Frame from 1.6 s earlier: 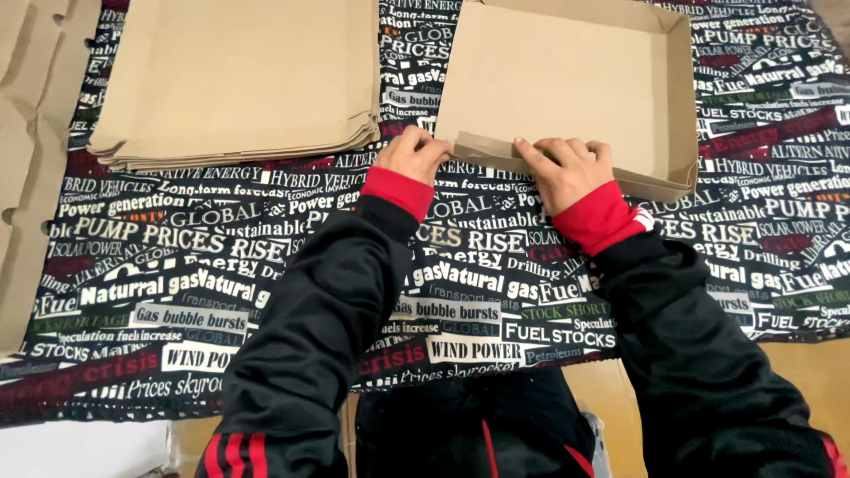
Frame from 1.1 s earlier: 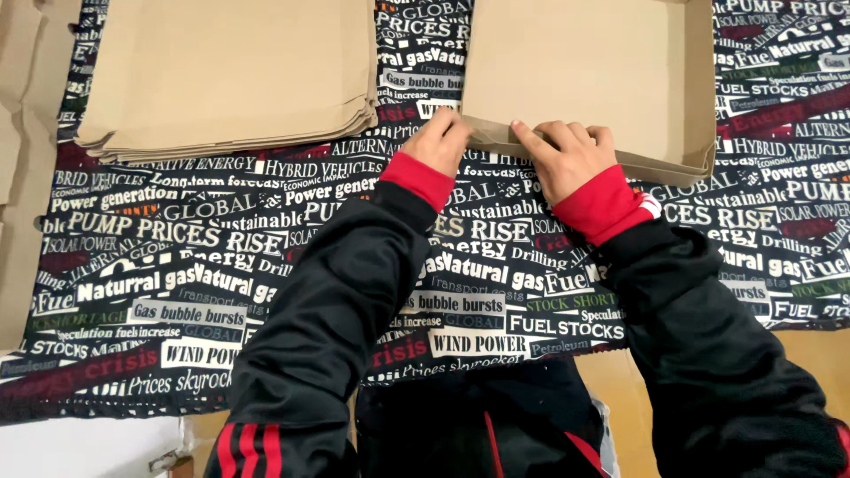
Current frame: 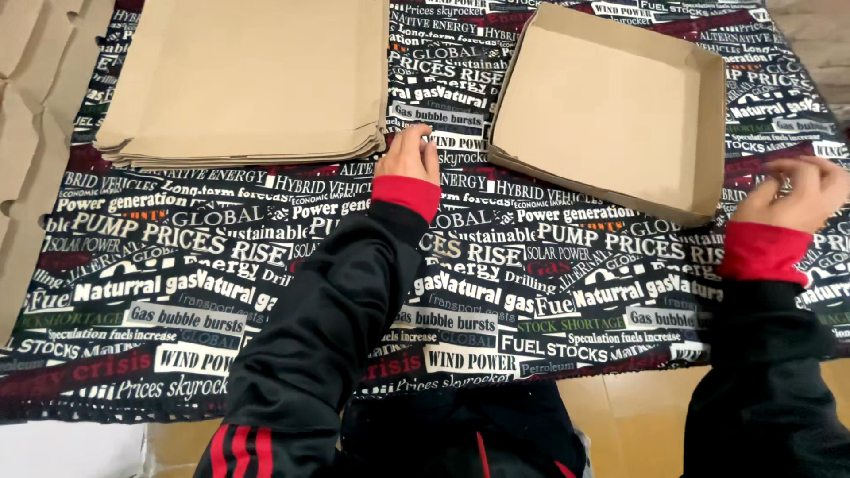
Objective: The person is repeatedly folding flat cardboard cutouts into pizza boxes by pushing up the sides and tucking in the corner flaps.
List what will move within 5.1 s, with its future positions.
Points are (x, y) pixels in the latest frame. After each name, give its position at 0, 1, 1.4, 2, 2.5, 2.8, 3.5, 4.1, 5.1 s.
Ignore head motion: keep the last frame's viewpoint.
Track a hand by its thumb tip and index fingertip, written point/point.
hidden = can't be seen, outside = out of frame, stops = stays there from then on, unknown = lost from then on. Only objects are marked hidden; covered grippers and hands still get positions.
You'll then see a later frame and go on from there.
brown cardboard pizza box: (608, 109) (603, 111) (603, 113) (608, 115) (608, 122) stops
left hand: (429, 145)/(429, 134) (473, 176)/(472, 146) (474, 180)/(477, 145) (480, 177)/(502, 148) (475, 173)/(480, 143) (480, 162)/(477, 148) (488, 162)/(479, 157) (499, 169)/(490, 166) (501, 174)/(497, 168)
right hand: (781, 185)/(768, 170) (531, 195)/(533, 153) (530, 195)/(532, 153) (528, 198)/(528, 156) (539, 185)/(545, 178) (537, 188)/(545, 186) (516, 176)/(521, 176) stops

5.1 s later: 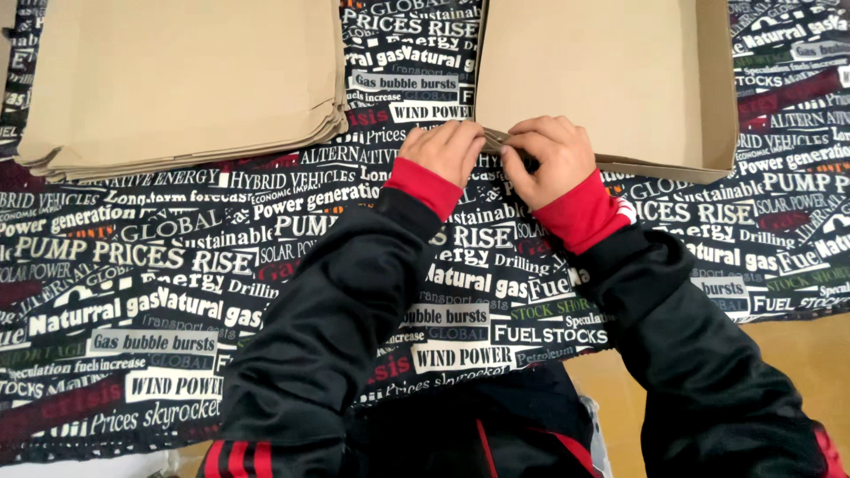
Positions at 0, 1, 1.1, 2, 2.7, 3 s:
brown cardboard pizza box: (604, 72) (606, 66) (610, 66) (621, 63) (640, 81) (627, 71)
left hand: (483, 142)/(478, 135) (482, 148)/(484, 139) (484, 150)/(483, 141) (524, 173)/(495, 115) (513, 168)/(497, 107) (503, 119)/(500, 86)
right hand: (503, 147)/(505, 149) (509, 143)/(505, 133) (538, 128)/(521, 124) outside (795, 163)/(836, 163) (745, 155)/(765, 150)

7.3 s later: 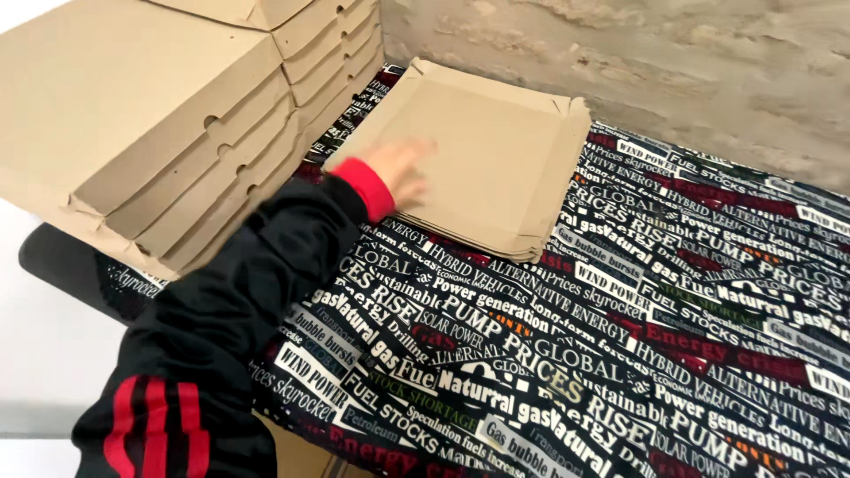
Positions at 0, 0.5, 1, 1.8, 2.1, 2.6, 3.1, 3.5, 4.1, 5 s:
brown cardboard pizza box: (462, 153) (460, 153) (640, 246) (752, 305) (755, 308) (763, 313) (770, 312) (769, 313) (772, 313) (801, 322)
left hand: (421, 175)/(427, 141) (442, 217)/(443, 213) (627, 342)/(642, 343) (597, 341)/(603, 309) (600, 340)/(609, 307) (612, 350)/(642, 323) (612, 356)/(635, 312) (602, 325)/(601, 319) (601, 330)/(599, 329) (623, 340)/(609, 316)

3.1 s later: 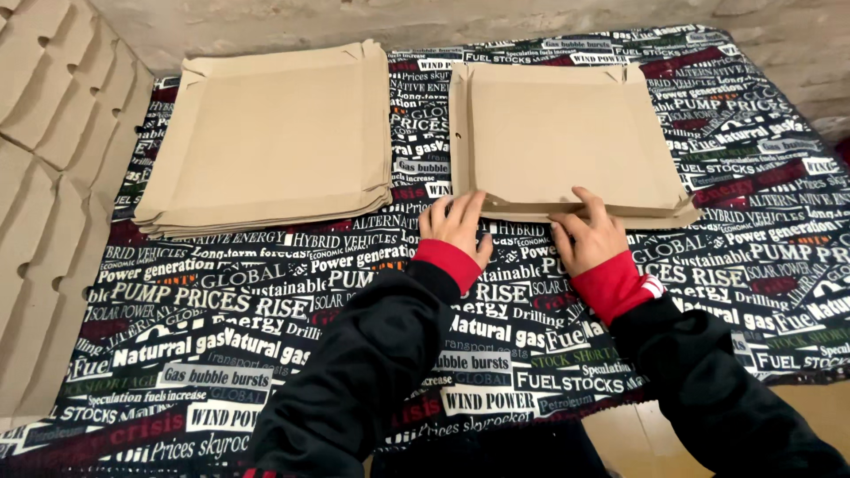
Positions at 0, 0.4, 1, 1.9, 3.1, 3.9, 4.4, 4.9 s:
brown cardboard pizza box: (564, 141) (565, 142) (567, 141) (584, 137) (600, 136) (549, 148) (552, 146) (559, 148)
left hand: (483, 236)/(480, 192) (465, 216)/(464, 212) (466, 221)/(466, 221) (477, 218)/(461, 206) (463, 227)/(448, 201) (452, 222)/(449, 217) (462, 220)/(463, 216) (471, 224)/(476, 216)
right hand: (555, 224)/(554, 218) (568, 215)/(573, 217) (565, 216)/(573, 217) (593, 211)/(601, 198) (582, 215)/(584, 196) (585, 229)/(573, 218) (576, 227)/(563, 221) (573, 225)/(563, 219)

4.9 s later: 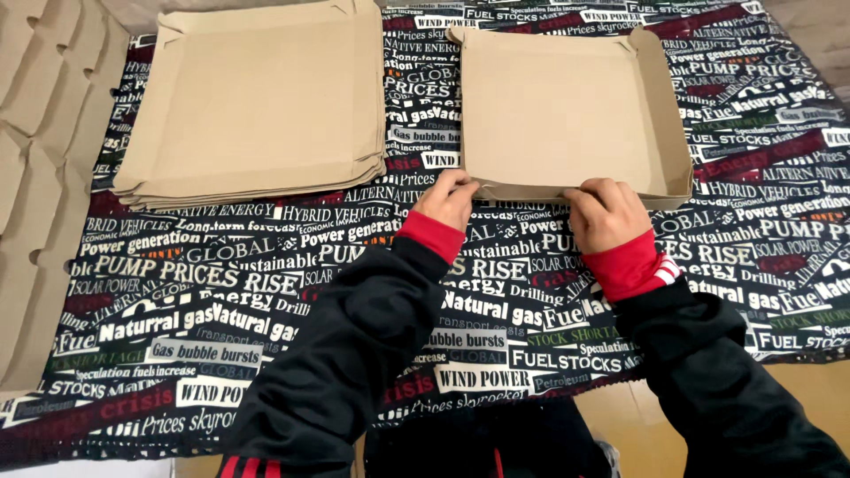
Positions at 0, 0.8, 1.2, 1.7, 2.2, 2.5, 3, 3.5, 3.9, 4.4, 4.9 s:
brown cardboard pizza box: (568, 114) (565, 125) (592, 108) (629, 109) (616, 124) (577, 131) (576, 130) (580, 130) stops
left hand: (471, 196)/(477, 188) (448, 189)/(449, 169) (453, 193)/(453, 175) (454, 195)/(453, 181) (455, 195)/(453, 178) (456, 195)/(452, 179) (451, 193)/(450, 188) (472, 190)/(482, 181) (464, 189)/(467, 181) (471, 188)/(473, 180) (449, 202)/(459, 174)
right hand: (579, 199)/(569, 192) (575, 213)/(564, 208) (568, 203)/(575, 183) (631, 203)/(635, 182) (600, 202)/(594, 185) (592, 217)/(574, 200) (584, 208)/(554, 195) (583, 210)/(551, 193) stops

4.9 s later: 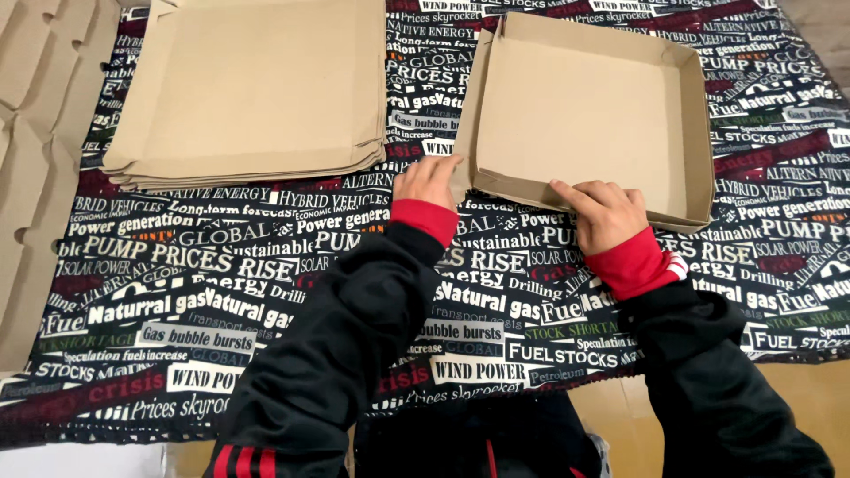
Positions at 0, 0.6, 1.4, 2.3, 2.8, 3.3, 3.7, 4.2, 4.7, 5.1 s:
brown cardboard pizza box: (587, 117) (592, 116) (593, 116) (588, 121) (591, 118) (591, 123) (554, 108) (545, 107) (580, 97) (579, 100)
left hand: (448, 192)/(459, 164) (472, 182)/(468, 176) (487, 182)/(475, 175) (495, 180)/(477, 176) (491, 182)/(480, 178) (468, 184)/(482, 163) (509, 224)/(516, 209) (524, 231)/(527, 225) (480, 191)/(484, 153) (476, 191)/(463, 143)
right hand: (584, 209)/(555, 188) (583, 209)/(554, 183) (583, 208)/(552, 181) (584, 210)/(554, 185) (585, 209)/(554, 184) (568, 220)/(544, 187) (601, 189)/(582, 174) (573, 204)/(572, 186) (558, 206)/(547, 173) (552, 213)/(541, 178)

